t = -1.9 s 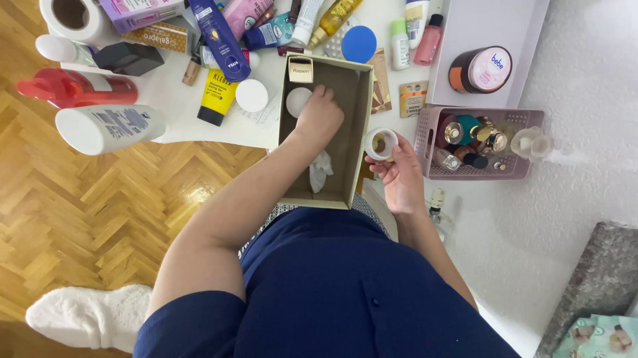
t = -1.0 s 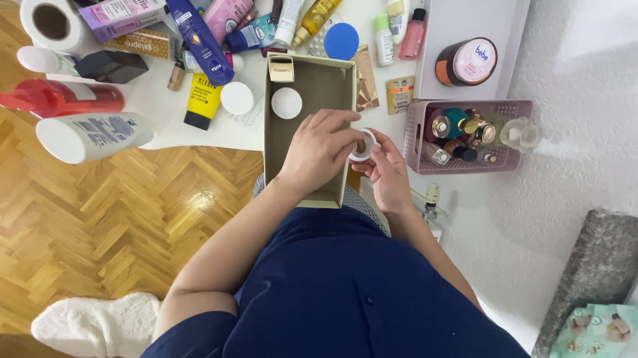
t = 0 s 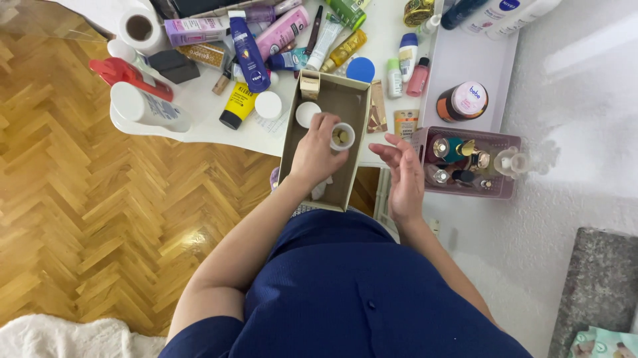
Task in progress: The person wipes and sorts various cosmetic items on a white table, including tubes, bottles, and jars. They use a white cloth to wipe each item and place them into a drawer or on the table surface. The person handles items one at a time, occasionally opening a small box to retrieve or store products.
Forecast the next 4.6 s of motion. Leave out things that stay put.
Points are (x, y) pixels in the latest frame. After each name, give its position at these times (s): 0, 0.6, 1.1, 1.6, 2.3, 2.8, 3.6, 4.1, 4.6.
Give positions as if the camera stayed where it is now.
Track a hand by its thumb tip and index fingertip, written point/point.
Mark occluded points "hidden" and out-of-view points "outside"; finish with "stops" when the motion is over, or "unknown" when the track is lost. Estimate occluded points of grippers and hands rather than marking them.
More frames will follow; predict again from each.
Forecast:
small open jar of tablets: (342, 136) (352, 101) (347, 104) stops
white cleaning wipe: (321, 187) (321, 187) (324, 181) (309, 200) (176, 180) (116, 173) (102, 134) (192, 97) (212, 116)
white Dove bottle: (150, 107) (150, 107) (150, 107) (150, 107) (150, 107) (150, 107) (216, 110) (226, 156) (242, 173)
left hand: (345, 152)/(338, 124) (352, 124)/(343, 90) (318, 176)/(320, 173) (297, 190)/(297, 192) (117, 184)/(128, 190) (98, 185)/(83, 185) (64, 137)/(82, 120) (182, 175)/(200, 131) (204, 191)/(224, 159)
right hand: (411, 155)/(391, 139) (436, 160)/(411, 147) (408, 158)/(401, 144) (316, 200)/(315, 192) (203, 179)/(204, 179) (136, 134)/(146, 122) (216, 77)/(215, 69) (239, 108)/(225, 110) (270, 126)/(251, 128)

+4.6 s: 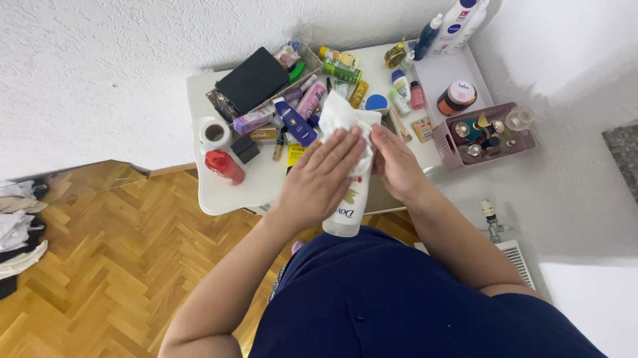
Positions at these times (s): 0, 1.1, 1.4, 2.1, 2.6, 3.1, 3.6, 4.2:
white cleaning wipe: (344, 124) (431, 105) (431, 102) (422, 171) (417, 181) (360, 182) (334, 174) (329, 176)
white Dove bottle: (351, 179) (388, 175) (403, 163) (452, 128) (468, 153) (404, 115) (380, 110) (369, 111)
left hand: (352, 178)/(366, 143) (408, 132)/(405, 112) (401, 142)/(415, 127) (400, 171)/(411, 163) (412, 177)/(406, 181) (345, 184)/(342, 186) (329, 181)/(328, 186) (328, 184)/(327, 188)
right hand: (375, 124)/(358, 134) (416, 131)/(395, 123) (435, 118)/(413, 110) (510, 110)/(490, 88) (478, 154)/(487, 134) (410, 109)/(415, 104) (382, 103)/(391, 98) (368, 111)/(374, 101)

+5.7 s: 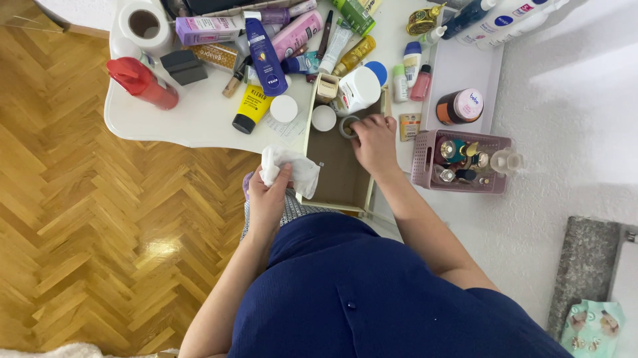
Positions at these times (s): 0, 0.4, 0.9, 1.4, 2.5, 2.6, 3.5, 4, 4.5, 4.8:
small open jar of tablets: (350, 126) (348, 127) (348, 127) (348, 127) (317, 186) stops
white cleaning wipe: (290, 170) (290, 169) (282, 171) (281, 175) (270, 185) (270, 185) (296, 181) (304, 175) (271, 178) (222, 178)
small jar with white lid: (324, 118) (324, 118) (324, 118) (324, 118) (321, 118) (321, 125) (333, 175) (343, 182) stops
left hand: (287, 167)/(286, 169) (286, 164)/(287, 166) (279, 166)/(281, 169) (279, 168)/(278, 172) (269, 183)/(269, 182) (269, 185)/(264, 182) (319, 187)/(302, 182) (316, 172)/(309, 178) (265, 180)/(268, 176) (215, 183)/(216, 173)
right hand: (353, 140)/(353, 130) (360, 103)/(369, 73) (364, 108)/(380, 63) (345, 142)/(358, 112) (335, 145)/(318, 119) (335, 146)/(316, 128) (339, 188)/(332, 165) (349, 174)/(343, 158) (347, 161)/(351, 163) (287, 124)/(286, 107)

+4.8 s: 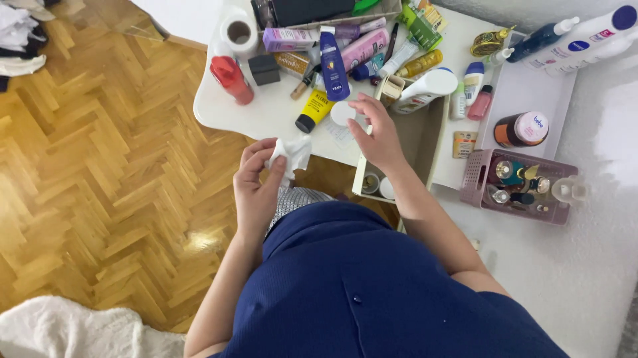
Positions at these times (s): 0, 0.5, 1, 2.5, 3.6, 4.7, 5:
white cleaning wipe: (290, 155) (236, 97) (270, 52) (312, 83) (300, 162) (307, 177) (275, 160)
dark blue Nivea bottle: (333, 65) (326, 50) (319, 62) (306, 95) (436, 110) stops
left hand: (284, 158)/(286, 151) (223, 98)/(226, 93) (257, 54)/(263, 47) (311, 129)/(325, 123) (298, 163)/(298, 154) (305, 178)/(304, 170) (269, 160)/(270, 153)
right hand: (349, 120)/(349, 105) (335, 76)/(343, 78) (374, 95)/(348, 97) (353, 127)/(325, 135) (448, 102)/(453, 116) (443, 136)/(445, 130) (387, 124)/(385, 125)

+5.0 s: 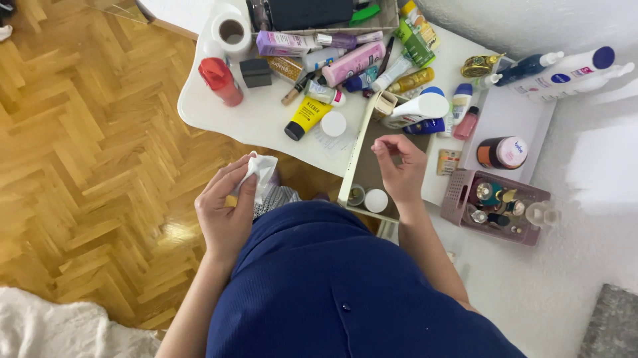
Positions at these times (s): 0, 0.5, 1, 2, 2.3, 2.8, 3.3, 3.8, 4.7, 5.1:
white cleaning wipe: (261, 174) (225, 117) (220, 90) (309, 61) (298, 89) (282, 127) (278, 141) (296, 122) (230, 145) (294, 154)
pink Balea spray can: (353, 64) (360, 56) (357, 68) (376, 78) (333, 94) (303, 149) (316, 154) (328, 160) (277, 169) (333, 169)
left hand: (256, 174)/(257, 166) (219, 116)/(222, 110) (215, 91)/(220, 84) (298, 109)/(319, 111) (308, 99)/(313, 57) (308, 124)/(306, 90) (300, 127)/(303, 110) (327, 113)/(336, 103) (268, 142)/(271, 124) (317, 171)/(339, 129)
right hand: (376, 142)/(375, 143) (333, 79)/(325, 58) (333, 74)/(331, 64) (383, 65)/(398, 49) (317, 91)/(333, 59) (285, 140)/(309, 99) (275, 151)/(303, 126) (313, 149)/(343, 116) (266, 171)/(279, 137) (316, 173)/(347, 142)

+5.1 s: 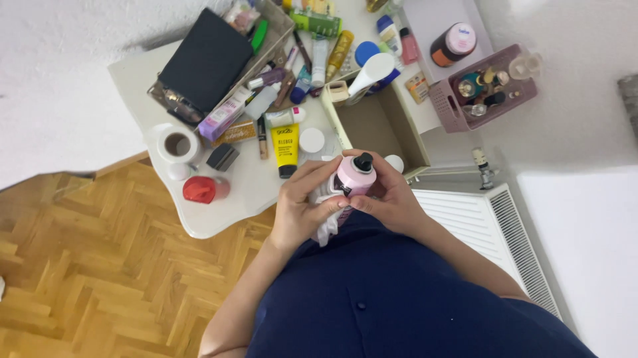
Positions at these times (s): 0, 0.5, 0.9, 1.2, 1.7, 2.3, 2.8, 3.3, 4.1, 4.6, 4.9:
white cleaning wipe: (325, 204) (406, 155) (418, 138) (393, 154) (376, 136) (346, 141) (344, 147) (342, 152) (328, 172) (313, 174) (296, 171)
pink Balea spray can: (353, 182) (454, 124) outside outside outside outside outside outside (423, 71) (428, 57) (427, 60)
open cardboard box: (376, 127) (376, 127) (391, 118) (376, 131) (373, 132) (378, 126) (365, 126) (363, 126) (352, 145) stops
left hand: (353, 202)/(340, 156) (425, 156)/(412, 121) (417, 135)/(417, 131) (388, 154)/(389, 149) (372, 138)/(369, 128) (355, 132)/(335, 137) (339, 137)/(337, 149) (337, 142)/(332, 151) (319, 161)/(313, 166) (308, 156)/(303, 170) (265, 161)/(266, 135)
right hand: (350, 200)/(349, 156) (471, 123)/(485, 89) outside outside outside outside outside (538, 5)/outside (435, 80)/(435, 47) (446, 70)/(455, 23) (453, 74)/(465, 25)

